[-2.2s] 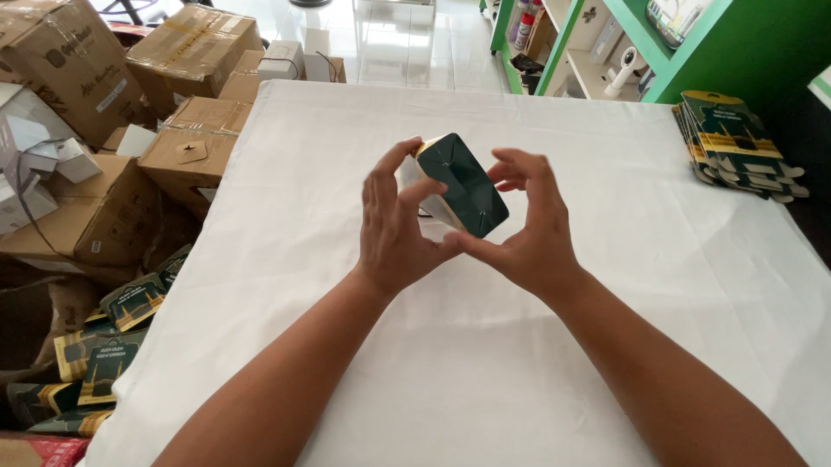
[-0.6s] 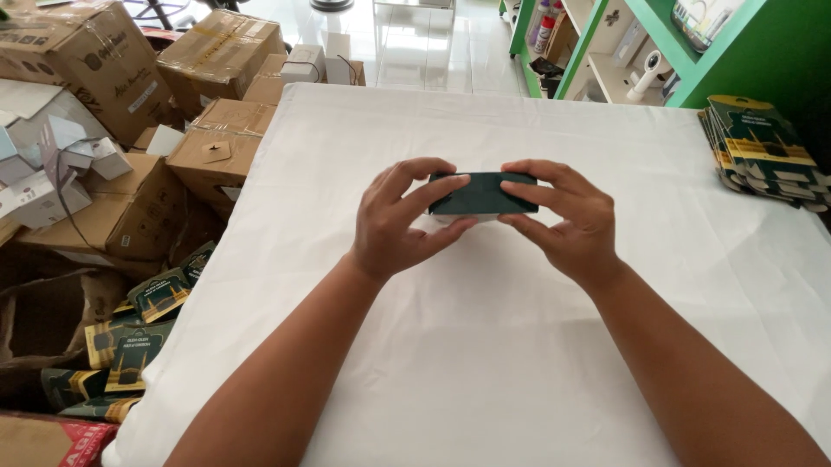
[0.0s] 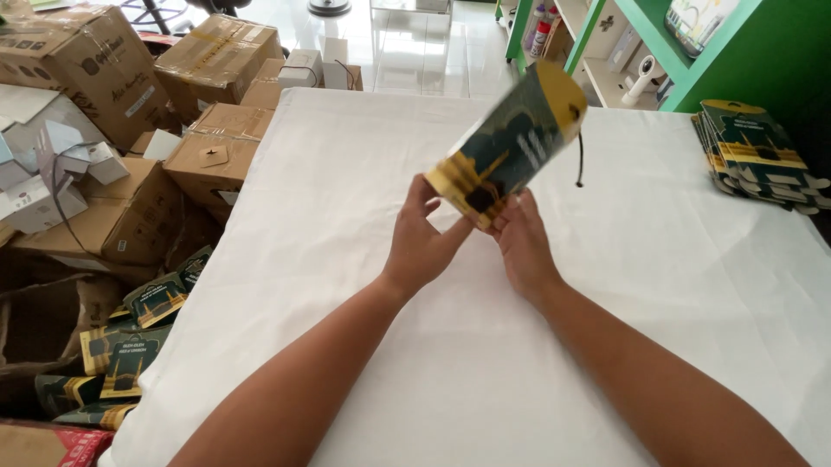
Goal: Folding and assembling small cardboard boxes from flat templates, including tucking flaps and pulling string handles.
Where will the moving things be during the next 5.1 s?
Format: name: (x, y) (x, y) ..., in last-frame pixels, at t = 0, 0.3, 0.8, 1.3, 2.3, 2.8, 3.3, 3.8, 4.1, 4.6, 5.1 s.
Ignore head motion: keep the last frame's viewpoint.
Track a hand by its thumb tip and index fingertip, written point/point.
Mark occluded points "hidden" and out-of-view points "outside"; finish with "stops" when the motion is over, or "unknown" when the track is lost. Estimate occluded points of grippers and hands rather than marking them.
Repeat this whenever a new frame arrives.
green and gold gift box with string handle: (506, 145) (507, 173) (472, 205) (474, 209) (472, 215) (475, 216) (478, 217) (480, 214) (465, 195) (477, 217) (480, 213)
left hand: (481, 212)/(452, 183) (477, 213)/(434, 158) (492, 238)/(426, 168) (487, 242)/(428, 174) (464, 216)/(468, 195) (456, 211)/(456, 183) (464, 215)/(459, 195) (449, 197)/(424, 174) (469, 241)/(466, 171) (482, 217)/(466, 187) (466, 201)/(462, 188)
right hand: (511, 189)/(493, 181) (511, 205)/(533, 170) (515, 207)/(492, 186) (541, 149)/(537, 147) (500, 207)/(500, 177) (517, 213)/(514, 186) (486, 223)/(478, 209) (502, 214)/(550, 180) (510, 269)/(510, 181) (525, 196)/(506, 182) (526, 190)/(494, 188)

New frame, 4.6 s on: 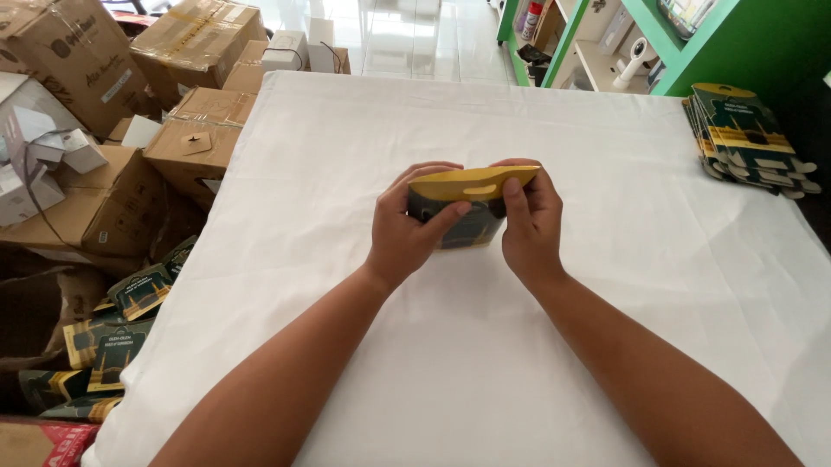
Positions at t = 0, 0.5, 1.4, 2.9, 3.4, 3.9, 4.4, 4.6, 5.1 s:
green and gold gift box with string handle: (467, 205) (470, 201) (468, 205) (468, 217) (470, 218) (469, 219) (489, 236) (487, 249) (498, 255)
left hand: (472, 205)/(456, 174) (455, 188)/(452, 176) (423, 171)/(447, 189) (478, 224)/(465, 187) (479, 223)/(466, 189) (480, 225)/(469, 192) (478, 221)/(468, 176) (484, 228)/(481, 185) (487, 233)/(490, 196)
right hand: (516, 183)/(497, 169) (516, 176)/(484, 174) (516, 174)/(476, 183) (484, 204)/(486, 200) (483, 202)/(490, 198) (484, 203)/(487, 197) (521, 173)/(521, 137) (517, 187)/(509, 139) (581, 130)/(598, 84)

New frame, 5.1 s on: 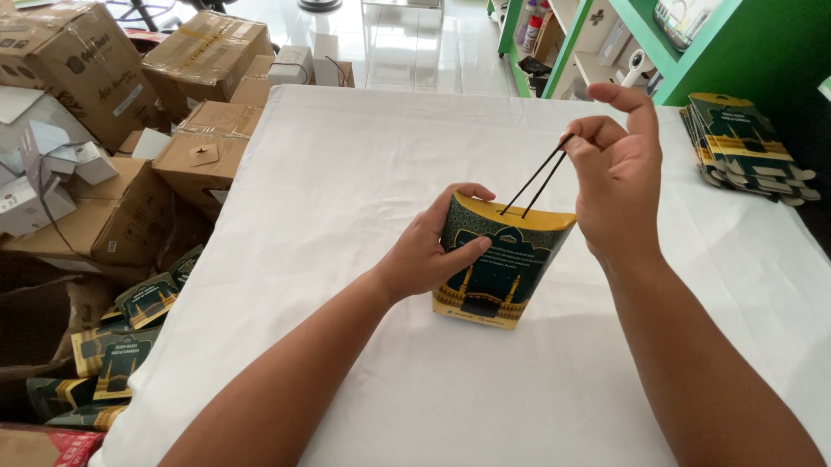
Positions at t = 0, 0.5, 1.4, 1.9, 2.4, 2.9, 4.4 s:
green and gold gift box with string handle: (497, 262) (470, 174) (458, 176) (171, 128) (101, 376) hidden hidden
left hand: (486, 241)/(488, 204) (444, 182)/(403, 166) (446, 193)/(423, 175) (134, 154)/(125, 149) (67, 397)/(61, 408) (143, 231)/(128, 212) (450, 237)/(438, 215)
right hand: (576, 141)/(591, 96) (474, 191)/(494, 169) (492, 190)/(469, 197) (465, 222)/(462, 231) (462, 226)/(459, 229) (452, 237)/(452, 236) (706, 163)/(721, 163)

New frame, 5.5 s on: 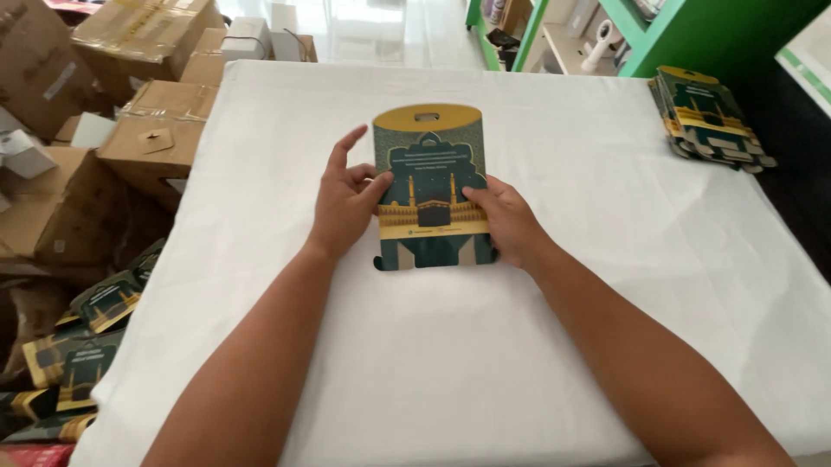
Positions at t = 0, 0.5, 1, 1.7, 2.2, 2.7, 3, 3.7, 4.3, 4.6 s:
green and gold gift box template: (432, 185) (445, 193) (450, 169) (448, 186) (456, 186) (461, 198) (465, 201) (466, 205) (473, 208) (472, 217)
left hand: (388, 178)/(366, 131) (377, 154)/(413, 172) (421, 180)/(417, 168) (470, 225)/(404, 135) (471, 221)/(423, 152) (464, 220)/(412, 148) (454, 219)/(456, 191) (441, 207)/(452, 192) (432, 204)/(449, 196) (423, 184)/(437, 176)
right hand: (464, 188)/(452, 181) (478, 191)/(477, 189) (467, 196)/(474, 163) (438, 254)/(453, 175) (468, 230)/(529, 192) (481, 216)/(486, 174) (479, 219)/(484, 183) (480, 220)/(490, 186) (486, 222)/(507, 196) (512, 240)/(520, 209)

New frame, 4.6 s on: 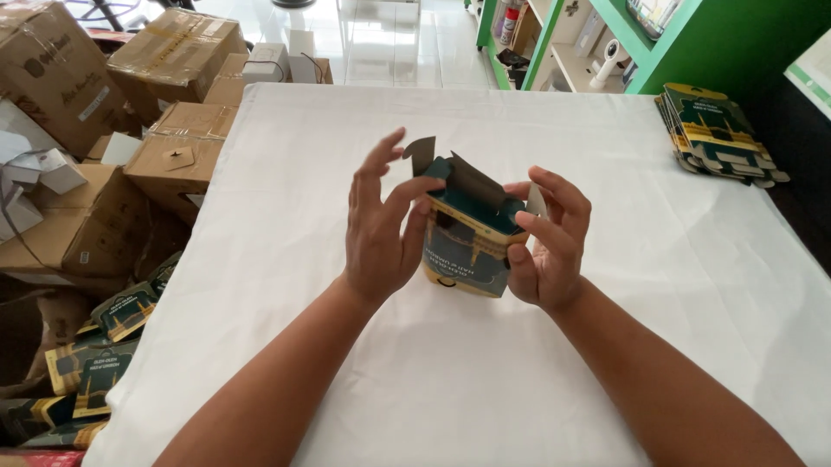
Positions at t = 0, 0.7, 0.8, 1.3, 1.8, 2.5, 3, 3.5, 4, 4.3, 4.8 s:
green and gold gift box template: (470, 230) (478, 223) (478, 223) (479, 219) (477, 217) (468, 215) (467, 212) (484, 222) (484, 232) (485, 230) (475, 226)
left hand: (422, 198)/(436, 190) (498, 273)/(486, 216) (492, 263)/(476, 221) (466, 238)/(469, 206) (466, 244)/(471, 222) (469, 246)/(472, 230) (445, 218)/(406, 140) (460, 240)/(467, 210) (476, 289)/(468, 244) (487, 286)/(491, 240) (482, 263)/(478, 220)
right hand: (510, 253)/(517, 222) (476, 287)/(498, 233) (477, 274)/(503, 231) (474, 261)/(483, 212) (479, 267)/(480, 218) (480, 251)/(485, 231) (472, 241)/(517, 200) (502, 223)/(508, 195) (493, 281)/(498, 227) (488, 272)/(500, 236) (481, 255)/(495, 237)

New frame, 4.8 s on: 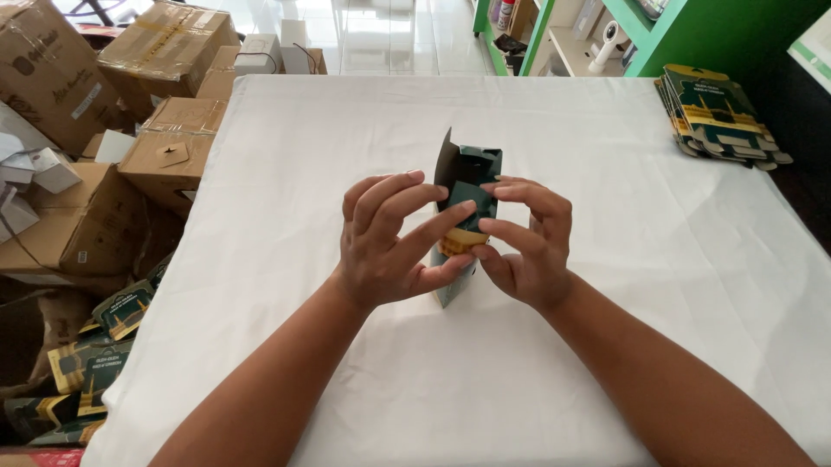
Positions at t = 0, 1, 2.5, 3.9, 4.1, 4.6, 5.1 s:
green and gold gift box template: (466, 217) (467, 207) (464, 196) (451, 191) (454, 193) (447, 192) (442, 184)
left hand: (474, 254)/(469, 210) (472, 246)/(454, 209) (450, 221)/(449, 205) (464, 210)/(454, 202) (461, 213)/(458, 210) (461, 218)/(457, 205) (451, 204)/(447, 202)
right hand: (473, 246)/(487, 228) (497, 264)/(484, 218) (475, 198)/(480, 215) (467, 203)/(471, 170) (473, 197)/(477, 171) (467, 210)/(463, 173) (462, 218)/(467, 192)

